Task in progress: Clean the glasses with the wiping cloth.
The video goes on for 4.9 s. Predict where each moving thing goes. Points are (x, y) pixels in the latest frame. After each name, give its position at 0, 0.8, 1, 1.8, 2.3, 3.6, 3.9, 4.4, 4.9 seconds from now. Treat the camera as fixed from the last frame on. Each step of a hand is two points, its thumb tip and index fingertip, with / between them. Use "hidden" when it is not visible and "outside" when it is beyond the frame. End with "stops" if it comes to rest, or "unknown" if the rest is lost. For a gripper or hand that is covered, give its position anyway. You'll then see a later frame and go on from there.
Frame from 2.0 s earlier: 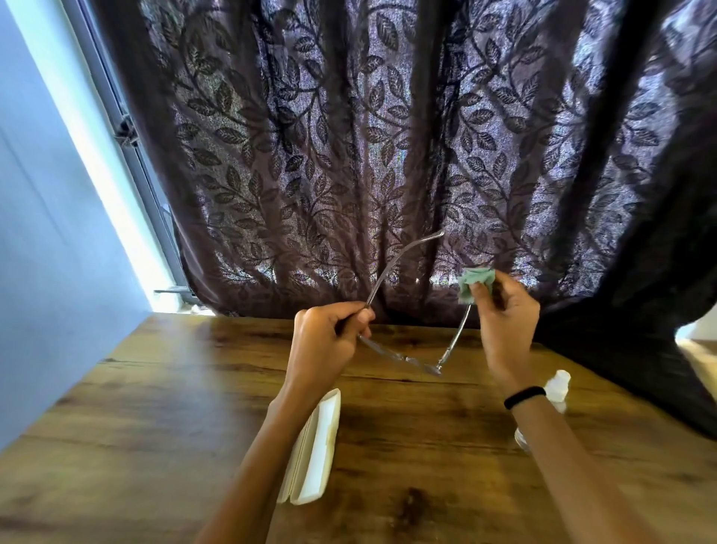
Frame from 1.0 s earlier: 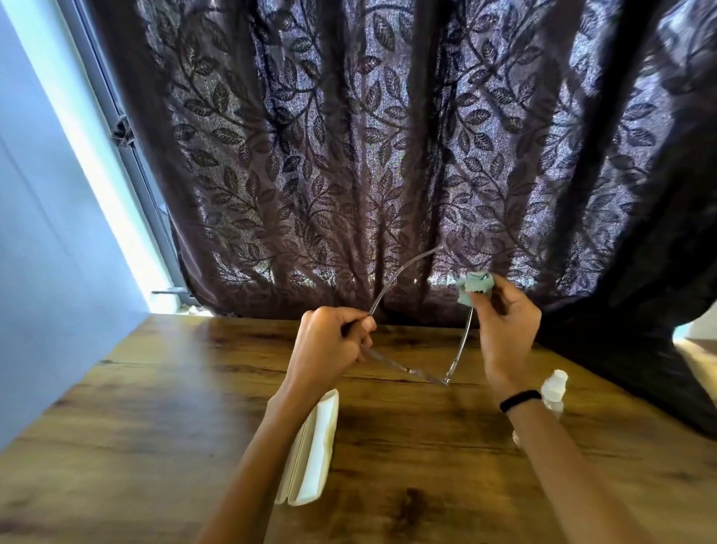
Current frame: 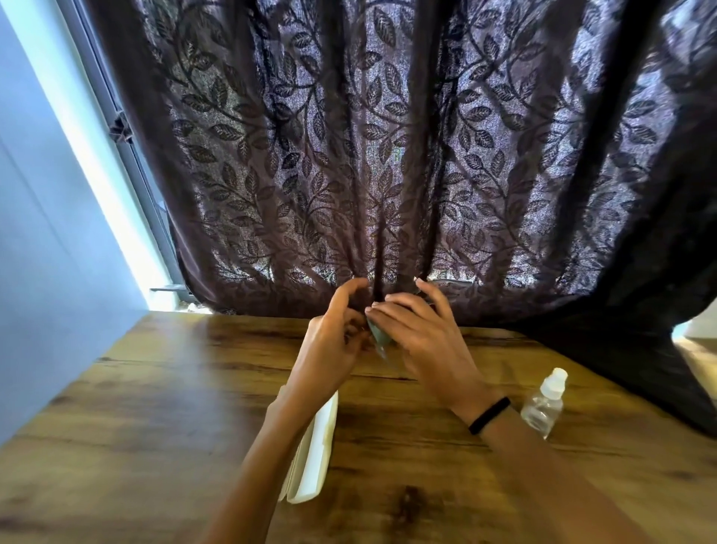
clear-framed eyeglasses: (379, 348) (371, 341) (374, 338) (375, 347) (369, 340) (385, 313) (392, 313) (398, 327) (398, 330)
green wiping cloth: (379, 332) (466, 302) (459, 289) (397, 328) (468, 308) (454, 396) stops
left hand: (357, 336)/(367, 280) (362, 330)/(351, 284) (359, 327)/(350, 283) (368, 330)/(365, 289) (348, 326)/(357, 308) (334, 311)/(341, 300) (335, 310)/(339, 294) (342, 316)/(348, 305) (344, 316)/(349, 298)
right hand: (390, 332)/(370, 307) (478, 306)/(467, 283) (469, 299)/(462, 270) (414, 315)/(394, 301) (466, 312)/(463, 290) (446, 305)/(444, 287) (448, 297)/(448, 282) (452, 308)/(446, 289) (438, 321)/(425, 308)

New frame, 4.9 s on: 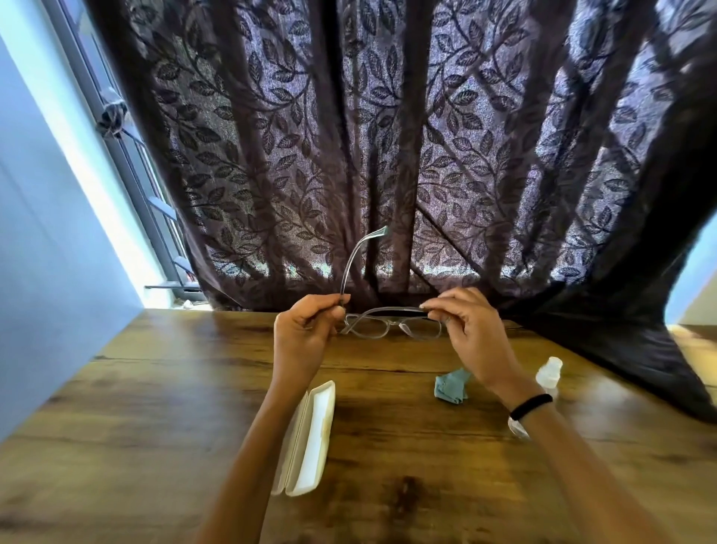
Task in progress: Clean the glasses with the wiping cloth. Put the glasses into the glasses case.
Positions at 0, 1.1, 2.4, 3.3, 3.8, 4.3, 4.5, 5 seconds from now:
clear-framed eyeglasses: (393, 322) (396, 325) (311, 404) (330, 429) stops
left hand: (339, 309)/(344, 291) (347, 326)/(355, 313) (285, 461)/(290, 455) (315, 481)/(310, 479) (316, 479)/(313, 471) (317, 475)/(313, 473) (318, 474)/(317, 468) (324, 478)/(317, 472)
right hand: (434, 313)/(420, 300) (444, 308)/(441, 300) (316, 358)/(333, 365) (334, 389)/(348, 397) (342, 390)/(351, 393) (343, 390)/(354, 393) (340, 389)/(354, 391) (341, 387)/(355, 387)

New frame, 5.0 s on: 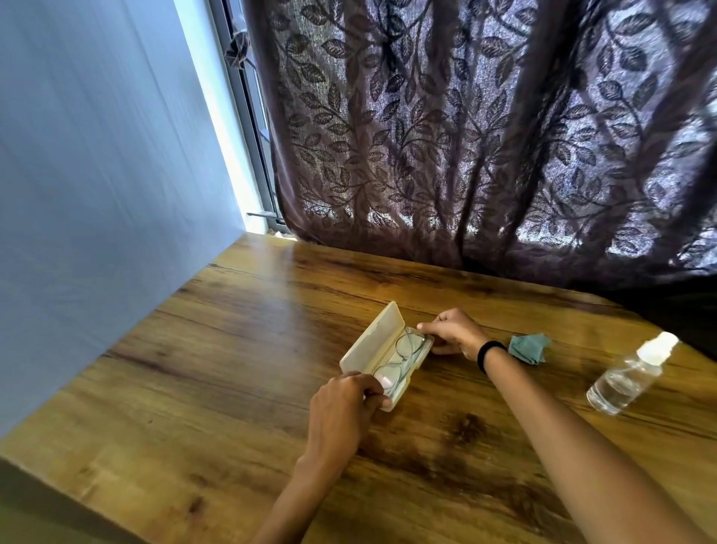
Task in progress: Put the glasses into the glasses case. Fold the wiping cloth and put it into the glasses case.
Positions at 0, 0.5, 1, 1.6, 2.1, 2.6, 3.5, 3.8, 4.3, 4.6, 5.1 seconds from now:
clear-framed eyeglasses: (401, 361) (403, 358) (427, 349) stops
green wiping cloth: (529, 348) (529, 348) (529, 348) (531, 346) (526, 339) (511, 321) (514, 323) (514, 320) (504, 344) (506, 366) (504, 353)
left hand: (395, 393)/(388, 388) (398, 388)/(391, 382) (476, 348)/(476, 339) (522, 347)/(525, 330) (534, 346)/(526, 320) (526, 299)/(529, 293) (509, 305)/(510, 299) (476, 287)/(484, 281) (467, 351)/(474, 348) (470, 372)/(477, 369) (468, 342)/(468, 335)
right hand: (416, 325)/(429, 327) (418, 317)/(428, 325) (535, 319)/(536, 325) (554, 348)/(552, 336) (540, 317)/(536, 317) (535, 292)/(534, 283) (530, 274)/(527, 276) (549, 277)/(547, 280) (538, 352)/(540, 356) (531, 407)/(525, 389) (528, 344)/(523, 343)

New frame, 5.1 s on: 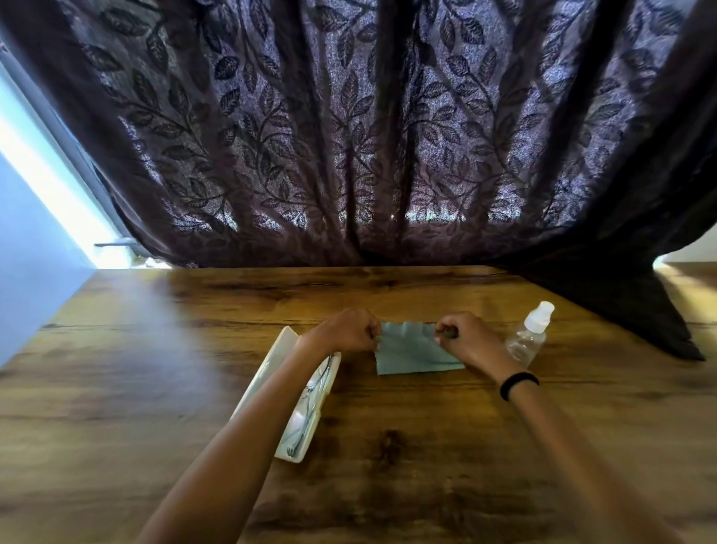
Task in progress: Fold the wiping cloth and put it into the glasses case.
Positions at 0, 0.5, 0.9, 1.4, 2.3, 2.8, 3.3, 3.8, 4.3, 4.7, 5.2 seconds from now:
green wiping cloth: (414, 349) (414, 342) (416, 342) (418, 337) (408, 363) (408, 355) (407, 348) (417, 356) (419, 358) (410, 356) (405, 354)
left hand: (379, 346)/(378, 337) (373, 321)/(372, 315) (399, 359)/(398, 343) (389, 343)/(391, 336) (377, 338)/(374, 330) (382, 321)/(380, 307) (436, 361)/(434, 348) (421, 336)/(424, 339) (432, 342)/(429, 351) (391, 338)/(391, 325) (367, 329)/(366, 320)
right hand: (434, 335)/(430, 334) (436, 322)/(438, 312) (434, 354)/(434, 342) (444, 351)/(440, 345) (429, 340)/(433, 338) (434, 325)/(435, 326) (458, 340)/(450, 333) (427, 358)/(437, 349) (441, 352)/(434, 345) (460, 358)/(452, 347) (426, 340)/(434, 341)

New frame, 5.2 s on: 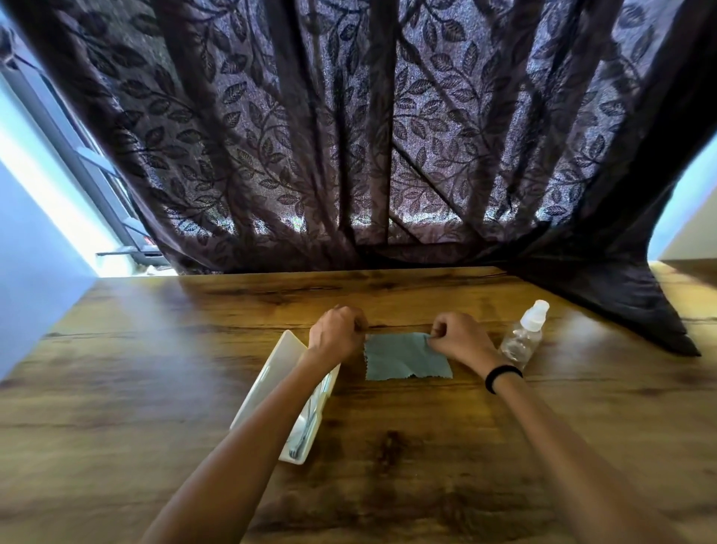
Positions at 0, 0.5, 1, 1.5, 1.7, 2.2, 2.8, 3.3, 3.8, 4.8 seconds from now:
green wiping cloth: (404, 356) (382, 360) (378, 358) (380, 359) (384, 355) (384, 356) (388, 363) (389, 365) (290, 377) (300, 410)
left hand: (367, 332)/(366, 323) (371, 310)/(367, 328) (373, 343)/(373, 324) (368, 340)/(365, 330) (368, 338)/(363, 330) (376, 340)/(373, 328) (366, 342)/(378, 339) (380, 360)/(376, 350) (283, 381)/(265, 377) (209, 387)/(229, 414)
right hand: (426, 341)/(433, 342) (366, 323)/(370, 330) (396, 332)/(398, 328) (389, 336)/(387, 332) (397, 331)/(397, 331) (393, 336)/(395, 331) (413, 359)/(399, 347) (401, 362)/(405, 356) (296, 360)/(303, 350) (316, 326)/(323, 336)

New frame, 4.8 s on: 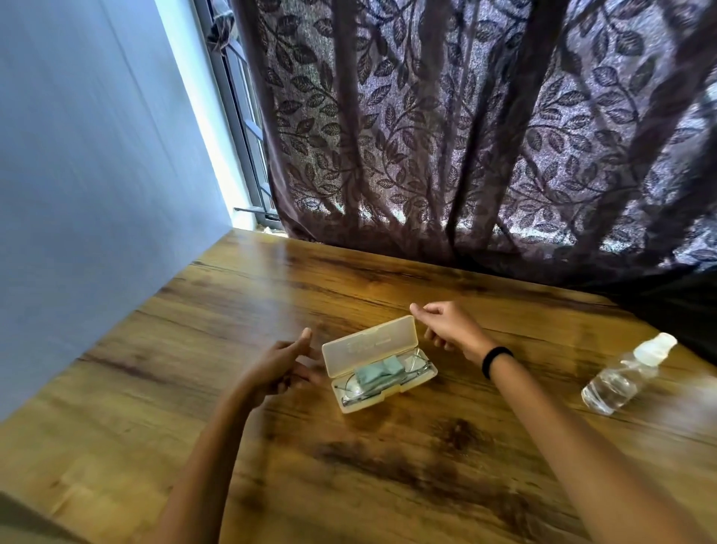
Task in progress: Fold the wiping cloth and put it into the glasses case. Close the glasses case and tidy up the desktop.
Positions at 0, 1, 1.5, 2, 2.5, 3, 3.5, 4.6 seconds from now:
cream plastic glasses case: (379, 363) (387, 381) (392, 377) (395, 361) (407, 340) (398, 344) (403, 340) (403, 340)
clear spray bottle with white top: (625, 376) (625, 376) (625, 376) (625, 376) (625, 376) (625, 376) (625, 376) (556, 331)
left hand: (312, 330)/(321, 358) (348, 404)/(349, 374) (352, 410)/(357, 375) (374, 399)/(367, 398) (406, 366)/(429, 392) (404, 366)/(433, 395) (456, 346)/(475, 363) (564, 344)/(553, 317)
right hand: (410, 305)/(411, 316) (433, 375)/(434, 361) (432, 377)/(430, 359) (429, 353)/(436, 345) (429, 310)/(439, 314) (410, 308)/(416, 304) (468, 288)/(471, 278) (570, 295)/(580, 282)

